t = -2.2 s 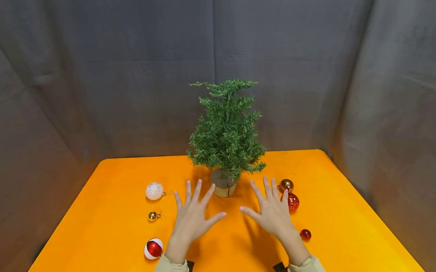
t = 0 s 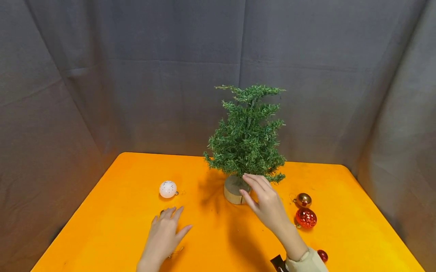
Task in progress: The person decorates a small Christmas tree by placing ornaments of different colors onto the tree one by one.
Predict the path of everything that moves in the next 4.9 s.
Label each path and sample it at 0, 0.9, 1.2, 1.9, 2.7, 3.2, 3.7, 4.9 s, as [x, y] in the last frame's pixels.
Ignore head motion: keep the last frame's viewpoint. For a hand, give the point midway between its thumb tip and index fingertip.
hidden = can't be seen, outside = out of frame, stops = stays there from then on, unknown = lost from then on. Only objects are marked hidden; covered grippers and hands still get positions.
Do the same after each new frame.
red and white ball ornament: [163, 247] [163, 247] [163, 247] [163, 247] [159, 247] [157, 247] [155, 239] [166, 215]
left hand: [191, 212] [176, 223] [173, 231] [170, 240] [164, 240] [160, 241] [159, 234] [168, 211]
right hand: [240, 181] [233, 169] stops

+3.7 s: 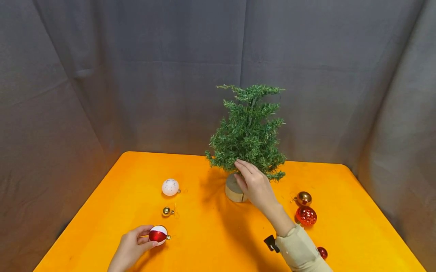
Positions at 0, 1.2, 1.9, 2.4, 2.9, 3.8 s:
red and white ball ornament: [158, 234] [169, 211] [176, 201] [178, 199] [183, 195] [193, 189]
left hand: [162, 230] [170, 207] [178, 199] [179, 197] [184, 194] [193, 189]

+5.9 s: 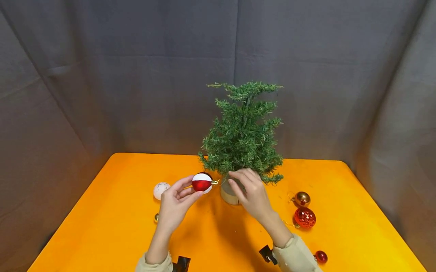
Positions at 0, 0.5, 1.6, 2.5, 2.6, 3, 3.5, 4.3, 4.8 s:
red and white ball ornament: [202, 182] [205, 180] [212, 181] [214, 187] [215, 188] [234, 196] [231, 196] [227, 197] [225, 192]
left hand: [201, 182] [203, 180] [210, 180] [213, 185] [214, 186] [215, 184] [225, 179] [229, 180] [227, 176]

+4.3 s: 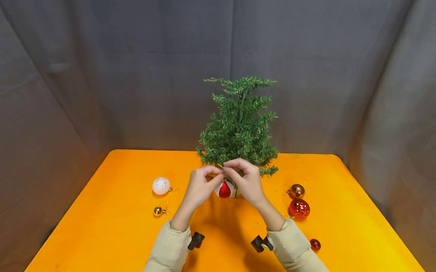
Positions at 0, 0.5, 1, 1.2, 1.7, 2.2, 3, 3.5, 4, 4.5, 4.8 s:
red and white ball ornament: [224, 189] [223, 185] [222, 181] [222, 181] [218, 177] stops
left hand: [226, 173] [224, 169] [223, 165] [222, 164] [222, 158] [221, 155] [221, 156] [222, 158] [220, 157] [215, 160] [210, 161]
right hand: [226, 166] [226, 165] [227, 162] [228, 160] [227, 155] [228, 154] [227, 155] [226, 158] stops

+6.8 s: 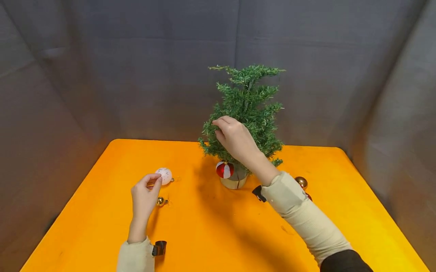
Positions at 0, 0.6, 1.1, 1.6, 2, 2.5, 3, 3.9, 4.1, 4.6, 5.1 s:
small gold ball ornament: [160, 202] [160, 202] [160, 202] [160, 202] [161, 201] [162, 200] [162, 199] [158, 193] [157, 190] [160, 184] [167, 178]
left hand: [165, 175] [163, 186] [165, 190] [166, 190] [166, 192] [167, 193] [167, 194] [162, 188] [162, 186] [164, 180] [169, 174]

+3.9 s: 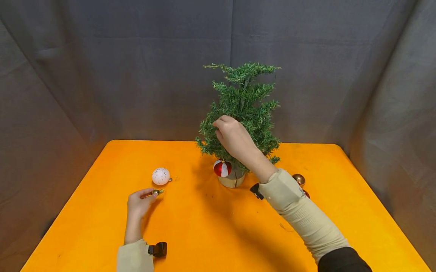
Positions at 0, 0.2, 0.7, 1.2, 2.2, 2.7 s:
small gold ball ornament: [155, 193] [155, 191] [157, 184] [165, 178] [179, 164] [183, 162]
left hand: [160, 189] [160, 187] [161, 181] [167, 175] [180, 161] [184, 159]

